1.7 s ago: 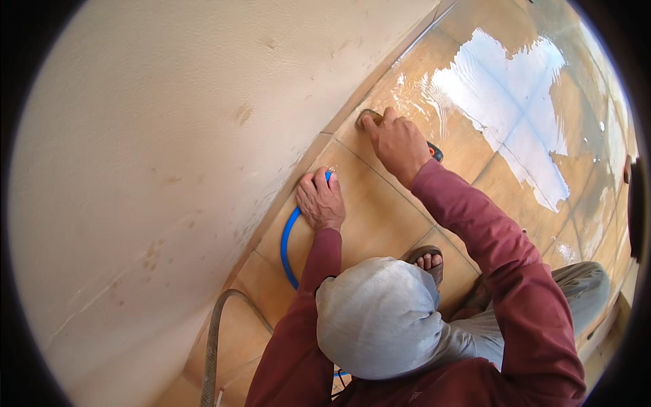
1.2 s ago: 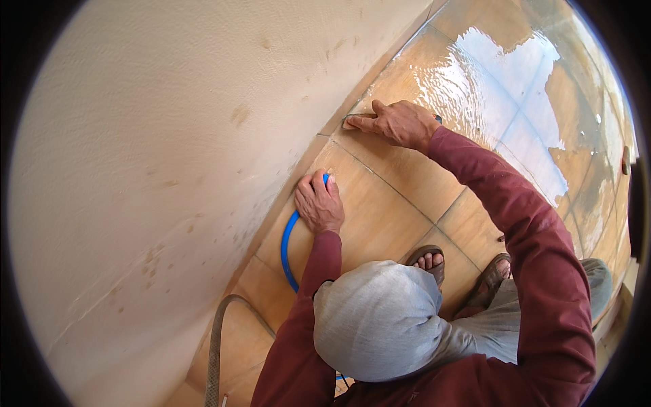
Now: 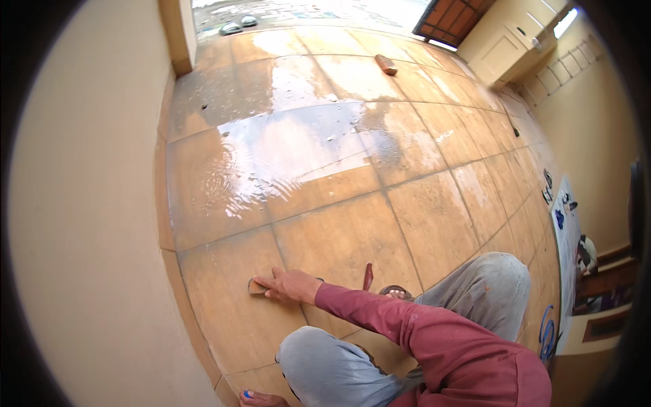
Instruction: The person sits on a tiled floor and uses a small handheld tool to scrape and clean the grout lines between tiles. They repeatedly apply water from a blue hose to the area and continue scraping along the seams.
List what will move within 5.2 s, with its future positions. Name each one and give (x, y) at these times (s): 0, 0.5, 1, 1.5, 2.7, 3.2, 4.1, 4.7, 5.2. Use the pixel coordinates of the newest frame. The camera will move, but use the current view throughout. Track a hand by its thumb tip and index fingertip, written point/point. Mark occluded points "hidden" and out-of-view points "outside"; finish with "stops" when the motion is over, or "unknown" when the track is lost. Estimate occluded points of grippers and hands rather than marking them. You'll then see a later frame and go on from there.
blue water hose: (247, 395) hidden hidden hidden hidden (316, 404) (273, 366) (337, 288) (321, 322)
putty knife with black and orange handle: (275, 286) (426, 208) (411, 249) (419, 260) (437, 269) (458, 264) (398, 241) stops
folded maroon sandpaper: (368, 277) (368, 277) (368, 277) (368, 277) (368, 277) (368, 277) (372, 283) (354, 302) (337, 304)
left hand: (259, 393)/(242, 394) (299, 312)/(294, 303) (331, 298)/(323, 292) (338, 295)/(328, 293) (276, 303)/(271, 310) (204, 328)/(216, 329) (270, 310)/(265, 322) (352, 285)/(344, 284) (324, 290)/(324, 284)
right hand: (269, 293)/(257, 278) (422, 227)/(415, 219) (413, 257)/(407, 249) (422, 264)/(419, 263) (442, 275)/(431, 272) (470, 268)/(456, 256) (380, 280)/(368, 275) (350, 286)/(343, 284) (351, 301)/(344, 295)

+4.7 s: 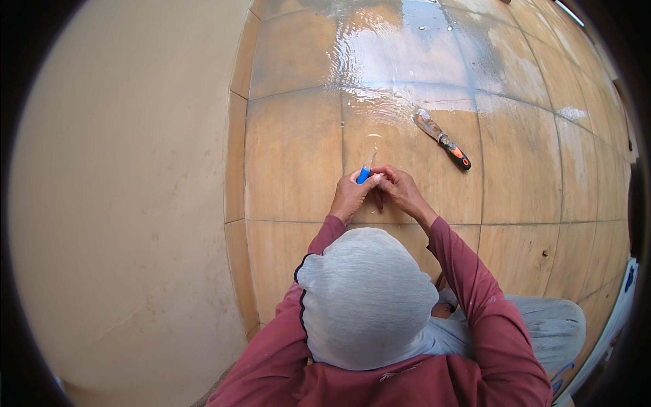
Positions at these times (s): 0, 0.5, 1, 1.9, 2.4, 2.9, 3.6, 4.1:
blue water hose: (363, 176) (337, 207) (325, 227) (282, 208) (268, 227) (303, 282) (272, 232) (272, 233)
folded maroon sandpaper: (379, 195) (355, 188) (350, 178) (293, 165) (251, 185) (228, 188) (229, 210) (233, 224)
left hand: (378, 175)/(375, 174) (346, 173)/(349, 167) (325, 183)/(329, 180) (286, 206)/(271, 193) (272, 224)/(254, 212) (285, 233)/(262, 220) (282, 235)/(260, 224) (274, 226)/(257, 220)
right hand: (378, 177)/(373, 175) (365, 186)/(358, 178) (339, 171)/(340, 171) (300, 160)/(300, 166) (256, 186)/(259, 180) (233, 203)/(232, 188) (239, 229)/(232, 210) (245, 230)/(239, 212)

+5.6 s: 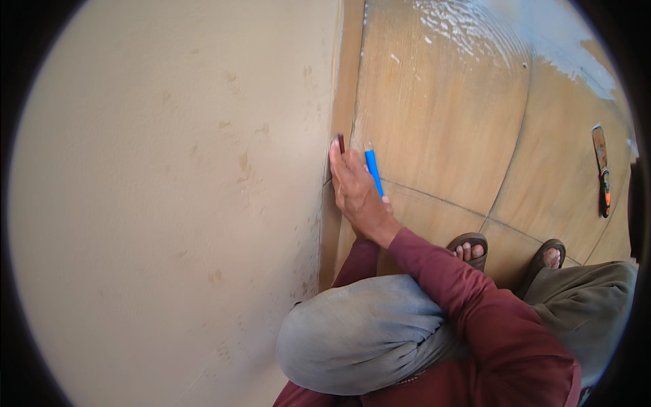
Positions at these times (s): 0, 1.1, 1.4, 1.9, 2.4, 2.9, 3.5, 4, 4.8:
blue water hose: (375, 178) (393, 236) (378, 195) (378, 187) stops
folded maroon sandpaper: (341, 147) (344, 100) (349, 70) outside (346, 53) (350, 11) (342, 36) outside (358, 3)
right hand: (361, 179)/(344, 157) (340, 110)/(336, 82) (345, 88)/(340, 59) (364, 8)/outside (341, 67)/(338, 41) (350, 23)/outside (336, 55)/(333, 24) outside (350, 33)/(352, 2)

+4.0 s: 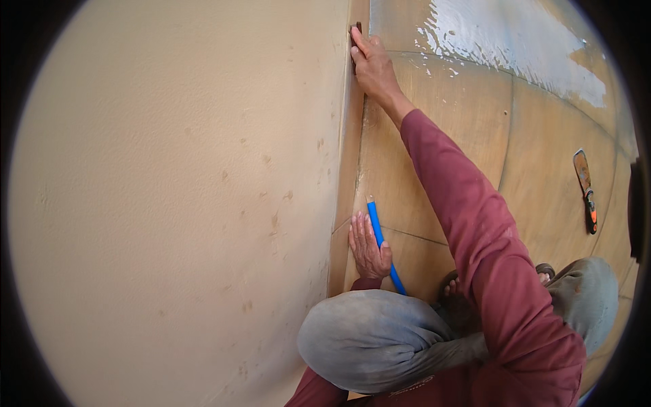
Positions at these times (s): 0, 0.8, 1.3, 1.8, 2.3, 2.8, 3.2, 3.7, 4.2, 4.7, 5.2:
blue water hose: (378, 232) (375, 234) (372, 234) (370, 236) (369, 218) (378, 222) (377, 231) stops
folded maroon sandpaper: (357, 41) (353, 70) (343, 100) (341, 120) (340, 178) (343, 192) (338, 226) (348, 101) (387, 47) (351, 110) (349, 59)
right hand: (353, 56)/(352, 36) (346, 99)/(347, 69) (341, 124)/(339, 96) (336, 134)/(334, 107) (334, 204)/(336, 173) (331, 211)/(343, 181) (337, 238)/(342, 207) (343, 109)/(340, 84) (390, 66)/(388, 51) (351, 126)/(350, 110) (346, 69)/(347, 55)

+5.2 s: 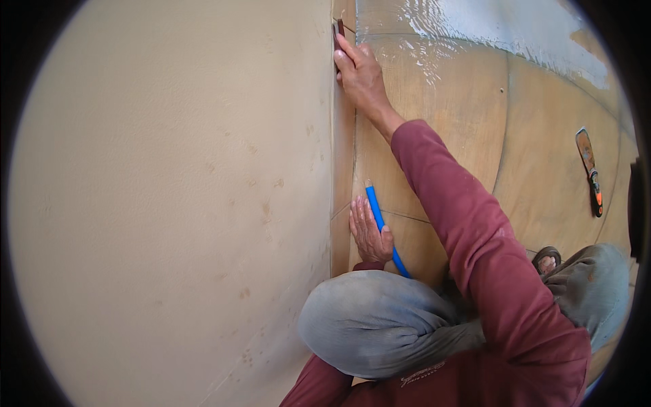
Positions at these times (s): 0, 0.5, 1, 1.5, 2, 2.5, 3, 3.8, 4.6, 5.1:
blue water hose: (378, 217) (373, 223) (374, 220) (374, 209) (400, 264) (401, 268) (374, 218) hidden (373, 219) (377, 218)
folded maroon sandpaper: (339, 41) (330, 106) (333, 103) (335, 166) (340, 136) (342, 148) (331, 74) (326, 51) (334, 85) (336, 69)
right hand: (336, 51)/(337, 37) (325, 131)/(326, 104) (326, 129)/(327, 102) (330, 191)/(330, 164) (335, 201)/(344, 170) (337, 177)/(338, 150) (327, 97)/(329, 71) (332, 75)/(328, 49) (330, 109)/(331, 84) (332, 95)/(334, 70)

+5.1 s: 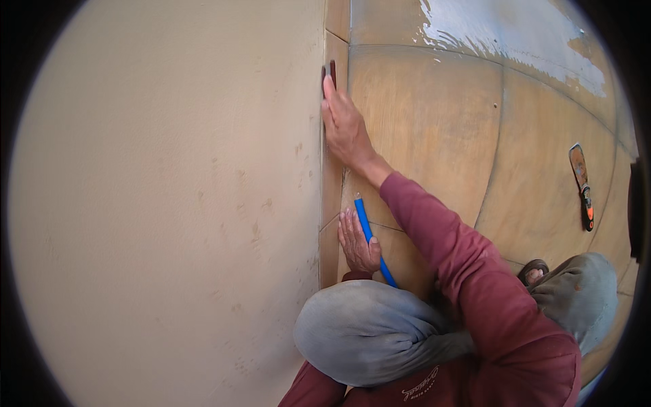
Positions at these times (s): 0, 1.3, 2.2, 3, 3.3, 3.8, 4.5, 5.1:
blue water hose: (366, 227) (380, 231) (395, 196) (389, 290) (407, 305) (378, 214) (357, 264) (357, 264)
folded maroon sandpaper: (329, 78) (438, 109) (442, 107) (446, 103) (442, 103) (426, 125) (435, 152) (441, 176)
left hand: (374, 236)/(352, 212) (324, 145)/(341, 158) (326, 67)/(347, 82) (343, 248)/(355, 250) (347, 257)/(355, 260) (379, 222)/(375, 226) (364, 264)/(347, 260) (361, 265)/(346, 262)
right hand: (324, 105)/(326, 79) (441, 136)/(438, 106) (446, 133)/(439, 104) (449, 124)/(441, 100) (448, 124)/(436, 102) (440, 142)/(428, 126) (370, 165)/(352, 156) (487, 147)/(480, 126)

